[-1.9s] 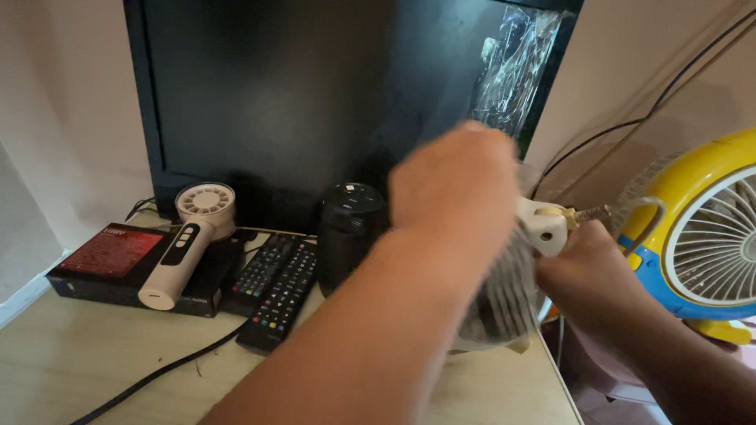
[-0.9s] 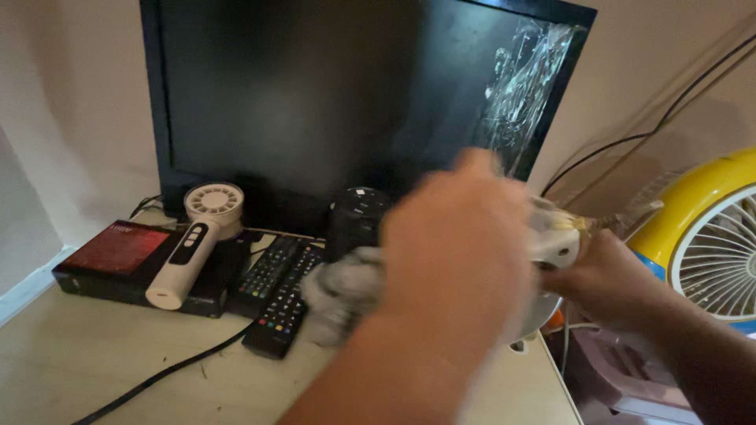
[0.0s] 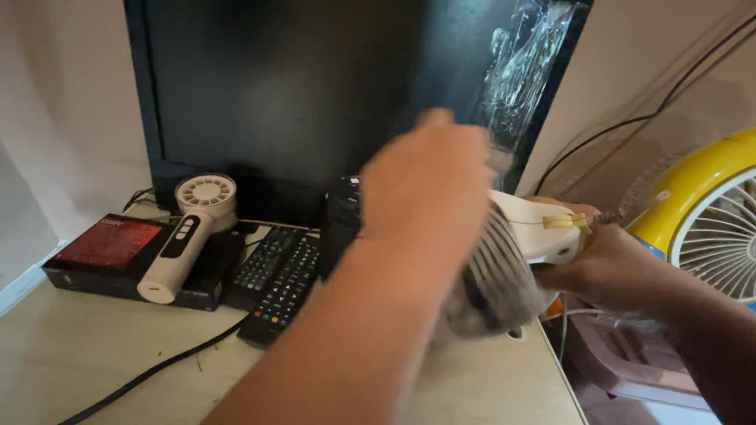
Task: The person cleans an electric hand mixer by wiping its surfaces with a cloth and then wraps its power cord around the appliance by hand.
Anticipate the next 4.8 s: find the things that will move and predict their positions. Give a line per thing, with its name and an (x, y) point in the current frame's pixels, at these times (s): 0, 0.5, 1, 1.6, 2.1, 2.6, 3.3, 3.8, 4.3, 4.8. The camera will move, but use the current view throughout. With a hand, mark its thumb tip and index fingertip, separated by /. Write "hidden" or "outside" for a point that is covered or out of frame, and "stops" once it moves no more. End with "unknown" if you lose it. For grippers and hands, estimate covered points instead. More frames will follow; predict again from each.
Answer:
white electric hand mixer: (520, 242) (506, 261) (497, 266) (485, 291) (484, 285) (507, 324) (508, 333) (522, 327) (508, 324) (507, 322)
gray checkered cloth: (484, 277) (472, 308) (446, 303) (452, 357) (487, 371) (470, 369) (369, 353) (494, 359) (483, 320) (375, 341)
left hand: (487, 170)/(478, 166) (461, 216)/(449, 198) (464, 228)/(445, 199) (419, 269)/(426, 294) (435, 297)/(441, 305) (457, 292)/(440, 268) (488, 276)/(486, 274) (524, 258)/(539, 236) (450, 231)/(444, 216) (482, 286)/(489, 281)
right hand: (530, 280)/(506, 232) (510, 286)/(508, 244) (523, 303)/(512, 250) (517, 299)/(503, 275) (589, 253)/(540, 240) (543, 248)/(515, 267) (538, 243)/(521, 275) (534, 251)/(508, 281) (537, 241)/(519, 286) (531, 242)/(505, 272)

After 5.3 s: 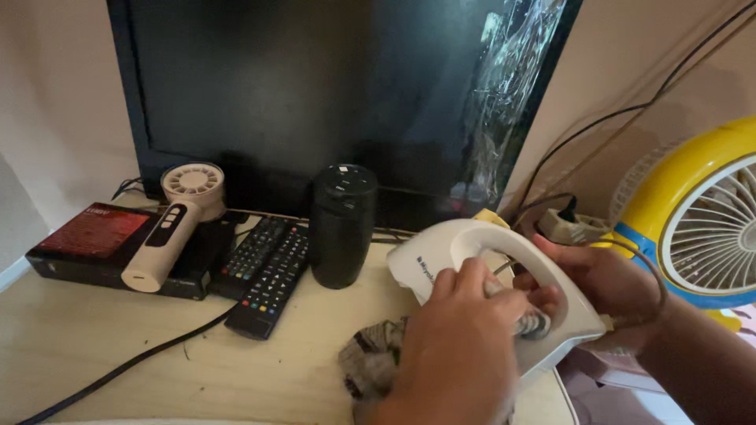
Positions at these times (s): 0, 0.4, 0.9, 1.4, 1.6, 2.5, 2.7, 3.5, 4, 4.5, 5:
white electric hand mixer: (490, 297) (508, 304) (502, 303) (503, 297) (508, 290) (505, 291) (509, 290) (510, 325) (521, 309) (509, 325) (520, 320)
gray checkered cloth: (384, 360) (394, 355) (399, 343) (402, 336) (407, 335) (398, 337) (394, 316) (487, 293) (497, 277) (490, 236) (503, 243)
left hand: (498, 339)/(508, 320) (498, 293)/(486, 263) (453, 265)/(438, 235) (454, 279)/(438, 244) (495, 293)/(486, 253) (486, 295)/(483, 256) (467, 240)/(455, 212) (488, 197)/(474, 188) (470, 195)/(457, 187) (483, 176)/(465, 179) (484, 164)/(468, 167)
right hand: (540, 236)/(518, 275) (540, 245)/(509, 268) (558, 246)/(525, 263) (555, 240)/(522, 257) (556, 241)/(525, 260) (513, 253)/(504, 260) (516, 267)/(515, 265) (530, 309)/(517, 266) (553, 309)/(547, 289) (540, 334)/(538, 284) (553, 328)/(549, 296)

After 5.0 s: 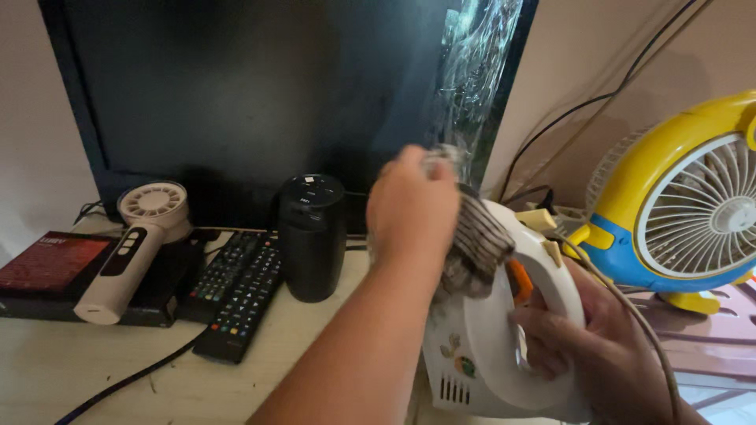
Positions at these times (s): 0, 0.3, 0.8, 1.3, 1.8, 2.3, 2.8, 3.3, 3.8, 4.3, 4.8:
white electric hand mixer: (494, 316) (505, 299) (495, 285) (480, 287) (451, 315) (478, 324) (469, 316) (475, 338) (473, 245) (481, 314) (514, 298)
gray checkered cloth: (467, 242) (467, 312) (476, 337) (222, 278) (220, 331) stops
left hand: (448, 161)/(433, 165) (466, 295)/(432, 257) (459, 244)/(451, 195) (305, 289)/(327, 237) (308, 355)/(309, 340) (498, 241)/(444, 244) (489, 210)/(503, 252) (538, 247)/(527, 276) (521, 171)/(517, 185) (546, 137)/(539, 199) (531, 157)/(558, 184)
right hand: (525, 323)/(522, 290) (550, 310)/(540, 292) (520, 296)/(510, 281) (497, 261)/(503, 272) (445, 265)/(448, 273) (498, 273)/(475, 272) (576, 287)/(558, 240) (507, 212)/(497, 215) (583, 208)/(567, 224) (576, 82)/(558, 100) (538, 177)/(530, 189)

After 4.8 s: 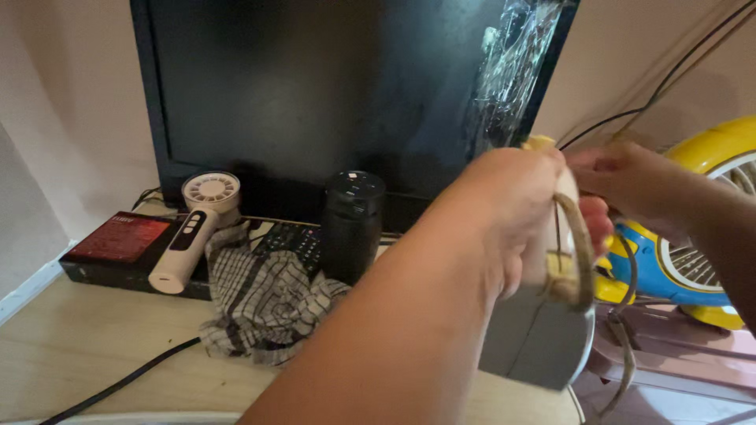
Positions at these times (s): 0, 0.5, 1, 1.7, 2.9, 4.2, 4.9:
white electric hand mixer: (537, 283) (528, 233) (502, 209) (475, 236) (557, 307) (556, 302) (513, 241)
left hand: (557, 156)/(581, 181) (533, 127)/(558, 145) (583, 121)/(573, 146) (550, 185)/(516, 188) (612, 170)/(607, 227) (551, 182)/(563, 209) (582, 142)/(586, 169)
right hand: (561, 177)/(552, 189) (596, 300)/(593, 282) (661, 312)/(635, 263) (674, 305)/(657, 259) (620, 259)/(602, 254) (557, 282)/(563, 268) (661, 246)/(628, 227)

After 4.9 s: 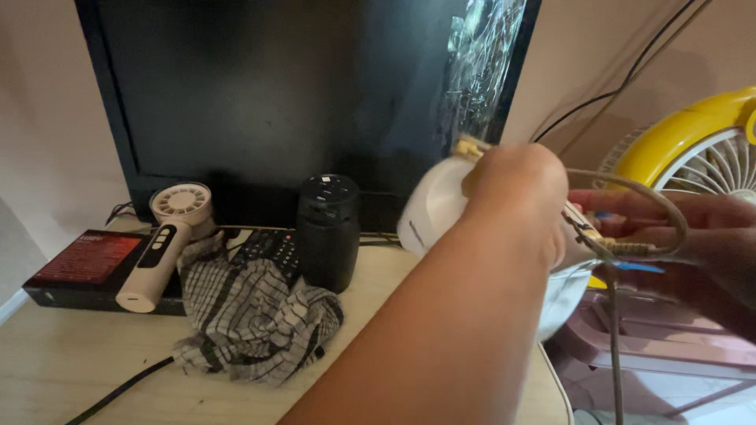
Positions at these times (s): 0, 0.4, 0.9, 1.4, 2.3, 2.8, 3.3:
white electric hand mixer: (484, 236) (477, 230) (437, 223) (471, 252) (506, 345) (450, 321) (438, 311)
left hand: (548, 130)/(554, 157) (565, 142)/(570, 167) (539, 125)/(542, 147) (577, 176)/(571, 194) (592, 267)/(581, 275) (498, 277)/(495, 279) (486, 249)/(476, 251)
right hand: (633, 231)/(601, 213) (605, 236)/(590, 225) (621, 382)/(599, 270) (613, 358)/(598, 336) (544, 226)/(519, 227) (474, 227)/(483, 251) (463, 229)/(475, 251)

